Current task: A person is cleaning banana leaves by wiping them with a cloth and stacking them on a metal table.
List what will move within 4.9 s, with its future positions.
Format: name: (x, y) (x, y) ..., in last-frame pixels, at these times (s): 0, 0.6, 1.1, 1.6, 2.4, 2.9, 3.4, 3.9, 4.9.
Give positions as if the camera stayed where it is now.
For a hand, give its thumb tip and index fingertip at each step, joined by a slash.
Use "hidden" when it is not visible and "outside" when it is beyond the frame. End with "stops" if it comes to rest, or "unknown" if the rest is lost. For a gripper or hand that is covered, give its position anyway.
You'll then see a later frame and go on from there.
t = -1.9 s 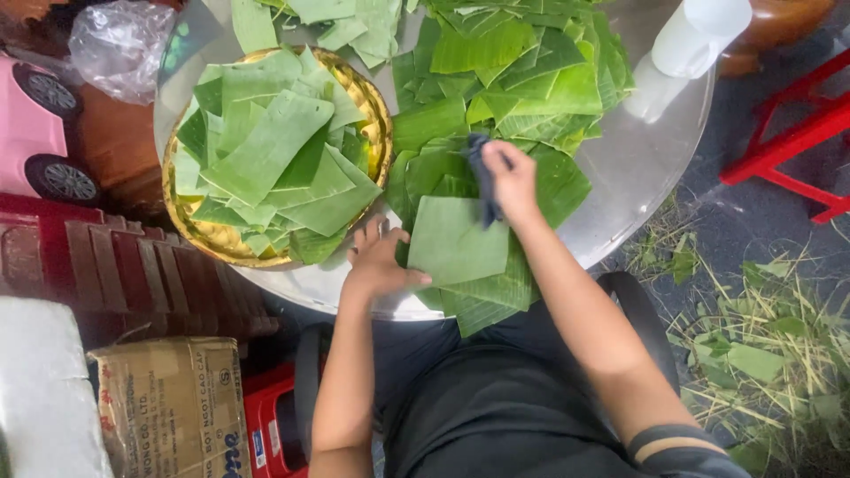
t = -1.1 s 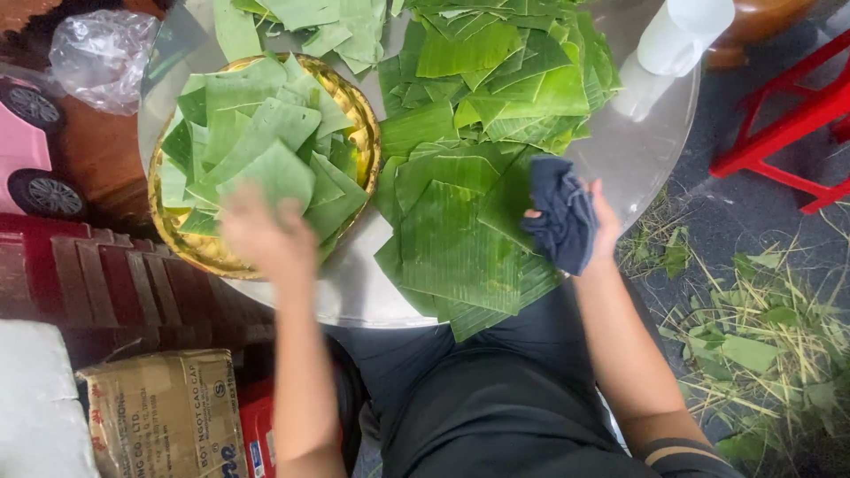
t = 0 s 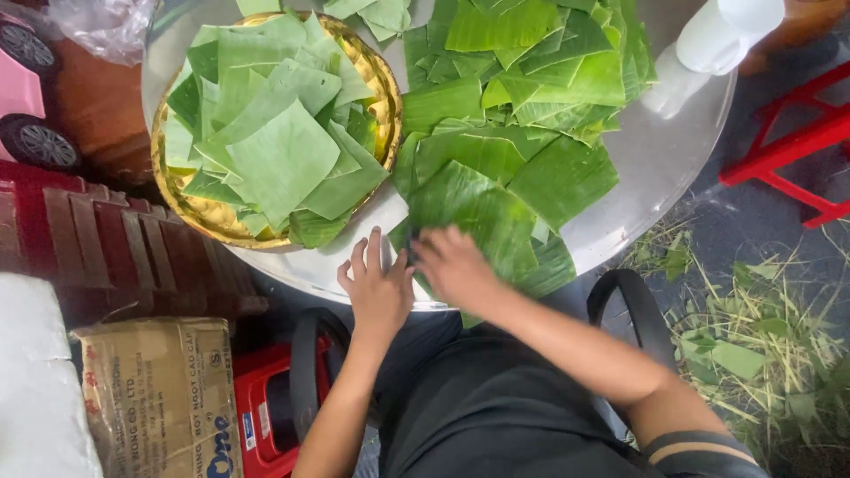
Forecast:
dark blue cloth: (414, 244) (458, 256) (580, 277) (549, 250) (408, 237) (482, 297) (413, 224) (407, 220) (513, 207)
large banana leaf piece: (471, 223) (472, 222) (476, 246) (471, 220) (481, 217) (474, 225) (486, 223) (486, 218) (456, 224)
left hand: (409, 267)/(402, 256) (429, 265)/(402, 251) (411, 245)/(415, 240) (492, 310)/(481, 286) (408, 260)/(393, 234) (426, 258)/(391, 233) (428, 256)/(412, 244) (424, 255)/(411, 245) (426, 261)/(399, 246)
right hand: (417, 267)/(413, 247) (455, 285)/(451, 263) (587, 261)/(583, 245) (552, 250)/(547, 232) (422, 251)/(404, 232) (498, 313)/(475, 306) (420, 233)/(413, 217) (412, 233)/(409, 222) (516, 212)/(518, 198)

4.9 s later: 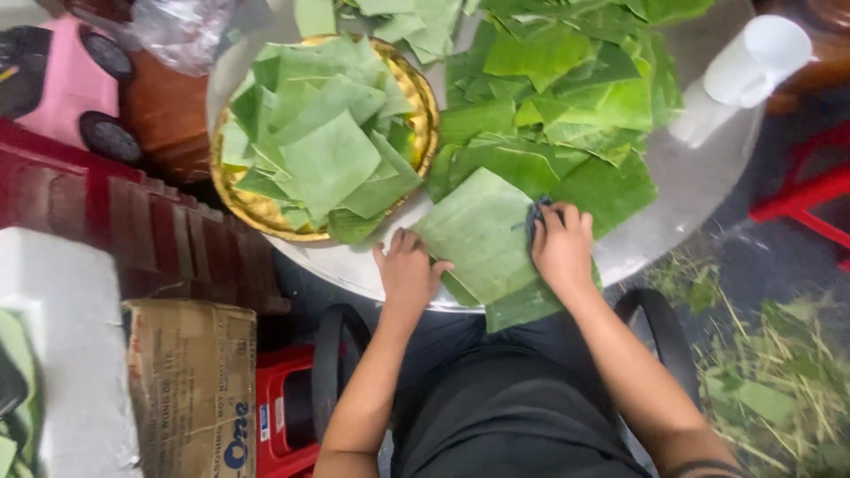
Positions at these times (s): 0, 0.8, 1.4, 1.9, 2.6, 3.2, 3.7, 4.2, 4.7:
dark blue cloth: (537, 220) (480, 168) (482, 171) (517, 230) (607, 271) (657, 276) (640, 278) (668, 274) (687, 284)
large banana leaf piece: (481, 232) (475, 238) (477, 235) (478, 230) (498, 234) (403, 166) (266, 120) stops
left hand: (449, 266)/(425, 250) (450, 268)/(425, 247) (450, 267)/(425, 242) (448, 268)/(423, 245) (436, 247)/(422, 253) (308, 196)/(322, 182) (258, 186)/(256, 183) (478, 229)/(488, 219) (557, 206)/(573, 194)
right hand: (539, 225)/(542, 212) (475, 180)/(475, 177) (487, 182)/(486, 178) (518, 236)/(520, 222) (604, 268)/(593, 250) (667, 255)/(664, 242) (647, 258)/(641, 248) (684, 250)/(676, 239) (709, 265)/(699, 255)

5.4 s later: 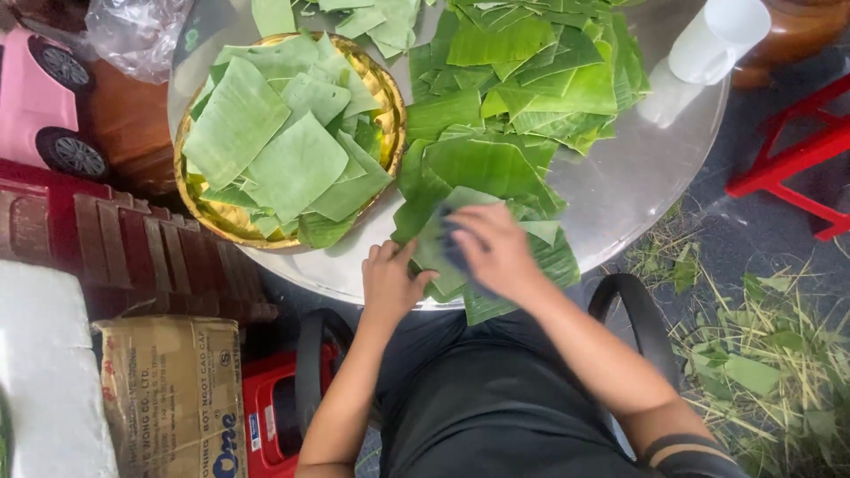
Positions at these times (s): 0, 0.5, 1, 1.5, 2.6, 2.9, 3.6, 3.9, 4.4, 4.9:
dark blue cloth: (452, 239) (413, 246) (466, 298) (433, 227) (444, 231) (521, 196) (506, 203) (540, 178) (597, 210) (412, 242)
glossy banana leaf piece: (458, 232) (465, 224) (470, 235) (466, 234) (475, 235) (467, 238) (465, 238) (469, 238) (476, 232) (454, 215)
left hand: (433, 275)/(411, 239) (425, 280)/(409, 257) (434, 284)/(410, 250) (440, 292)/(406, 253) (440, 292)/(409, 259) (443, 292)/(408, 252) (441, 291)/(408, 254) (445, 298)/(439, 281) (427, 268)/(436, 266) (394, 241)/(395, 241)
right hand: (460, 232)/(450, 220) (428, 257)/(420, 248) (468, 305)/(463, 304) (443, 240)/(432, 227) (448, 247)/(442, 231) (518, 208)/(516, 198) (508, 207)/(507, 194) (538, 180)/(538, 169) (615, 170)/(598, 175) (412, 227)/(405, 215)

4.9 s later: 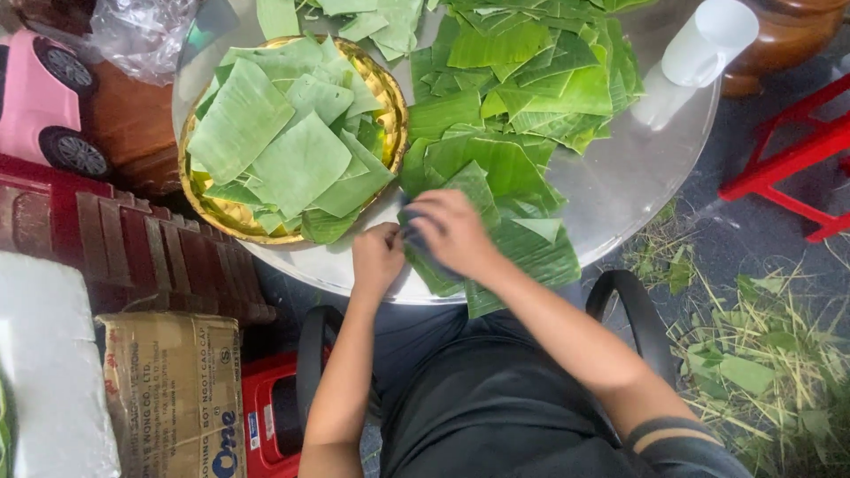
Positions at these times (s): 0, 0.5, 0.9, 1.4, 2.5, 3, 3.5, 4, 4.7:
dark blue cloth: (418, 236) (470, 156) (525, 182) (553, 191) (489, 178) (498, 197) (527, 197) (551, 196) (419, 250)
glossy banana leaf piece: (458, 212) (453, 228) (381, 182) (309, 166) stops
banana leaf piece: (424, 207) (424, 207) (424, 207) (408, 210) (485, 220) (485, 218) (487, 215) (455, 177) (440, 192)
left hand: (399, 238)/(400, 238) (404, 237)/(403, 239) (318, 208)/(328, 209) (406, 274)/(402, 262) (454, 276)/(452, 269) (456, 276)/(452, 270) (472, 263)/(454, 233) (455, 227)/(483, 214) (440, 292)/(437, 278)
right hand: (418, 222)/(412, 210) (467, 168)/(469, 156) (525, 151)/(523, 140) (560, 156)/(549, 159) (480, 186)/(488, 174) (486, 212)/(491, 201) (520, 188)/(529, 177) (560, 171)/(565, 167) (419, 257)/(422, 247)

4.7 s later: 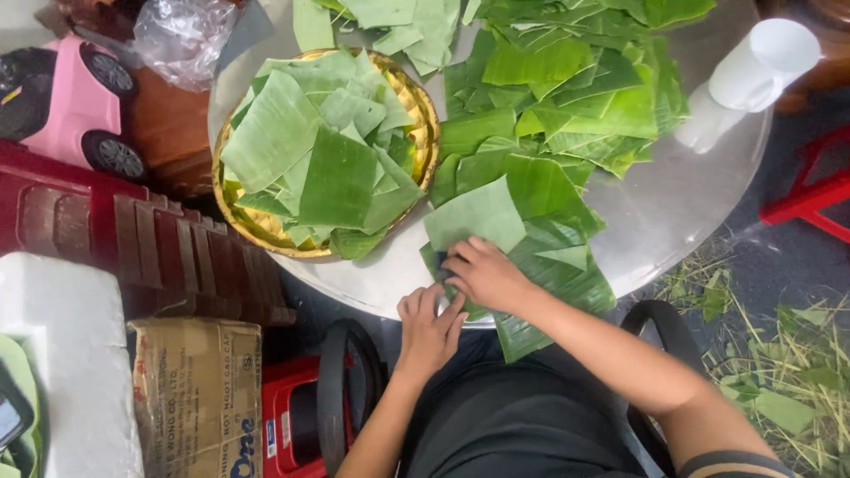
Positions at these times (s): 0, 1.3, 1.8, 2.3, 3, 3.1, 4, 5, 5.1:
dark blue cloth: (445, 270) (459, 199) (461, 213) (566, 210) (496, 276) (425, 279) (489, 242) (645, 322) (607, 320)
banana leaf piece: (474, 220) (466, 236) (472, 236) (472, 229) (423, 265) (421, 269) (426, 253) (309, 163) (309, 163)
ribbed banana leaf piece: (555, 285) (555, 285) (555, 285) (555, 285) (555, 285) (555, 285) (555, 285) (529, 269) (521, 266)
left hand: (465, 314)/(462, 299) (464, 311)/(465, 295) (465, 307)/(465, 294) (461, 298)/(463, 287) (364, 280)/(356, 271) (369, 289)/(364, 279) (375, 255)/(382, 240) (512, 337)/(521, 297) (504, 327)/(501, 282)
right hand: (444, 277)/(448, 266) (455, 215)/(462, 210) (462, 230)/(464, 218) (558, 183)/(561, 172) (481, 259)/(482, 248) (416, 282)/(413, 270) (470, 218)/(470, 207) (647, 289)/(647, 282) (600, 288)/(602, 279)

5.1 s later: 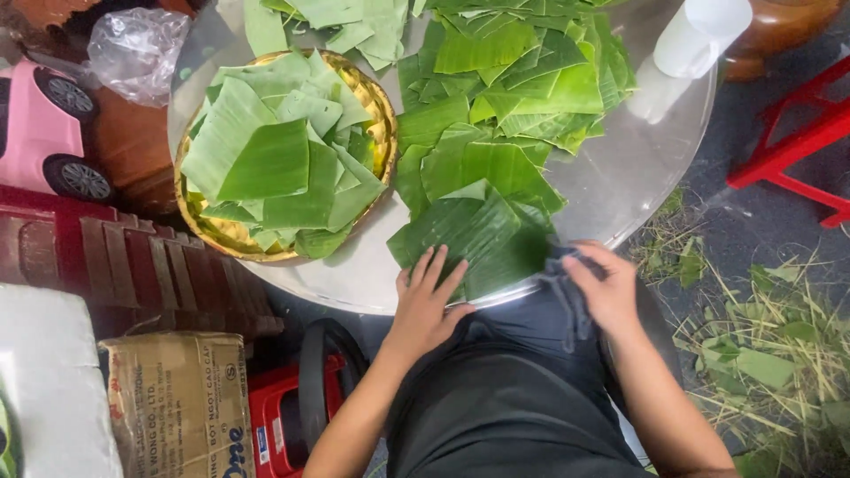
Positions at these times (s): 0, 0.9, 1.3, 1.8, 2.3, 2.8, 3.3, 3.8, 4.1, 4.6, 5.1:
dark blue cloth: (568, 289) (445, 204) (408, 245) (481, 299) (559, 264) (540, 238) (407, 240) (405, 247) (436, 273) (406, 244) (436, 226)
ribbed banana leaf piece: (481, 246) (468, 255) (479, 240) (470, 242) (462, 237) (458, 218) (470, 223) (467, 221) (463, 224) (474, 225) (461, 231)
left hand: (473, 307)/(466, 264) (433, 294)/(406, 255) (435, 295)/(410, 254) (447, 316)/(407, 250) (436, 291)/(441, 275) (395, 235)/(390, 222) (409, 266)/(395, 251) (405, 268)/(394, 249) (414, 265)/(396, 249) (426, 277)/(396, 258) (432, 275)/(394, 251)
right hand: (560, 260)/(561, 251) (455, 215)/(446, 204) (421, 248)/(414, 239) (466, 274)/(455, 267) (589, 227)/(541, 223) (542, 216)/(532, 187) (404, 245)/(395, 220) (425, 259)/(409, 251) (449, 280)/(440, 278) (422, 254)/(406, 241) (442, 226)/(436, 219)

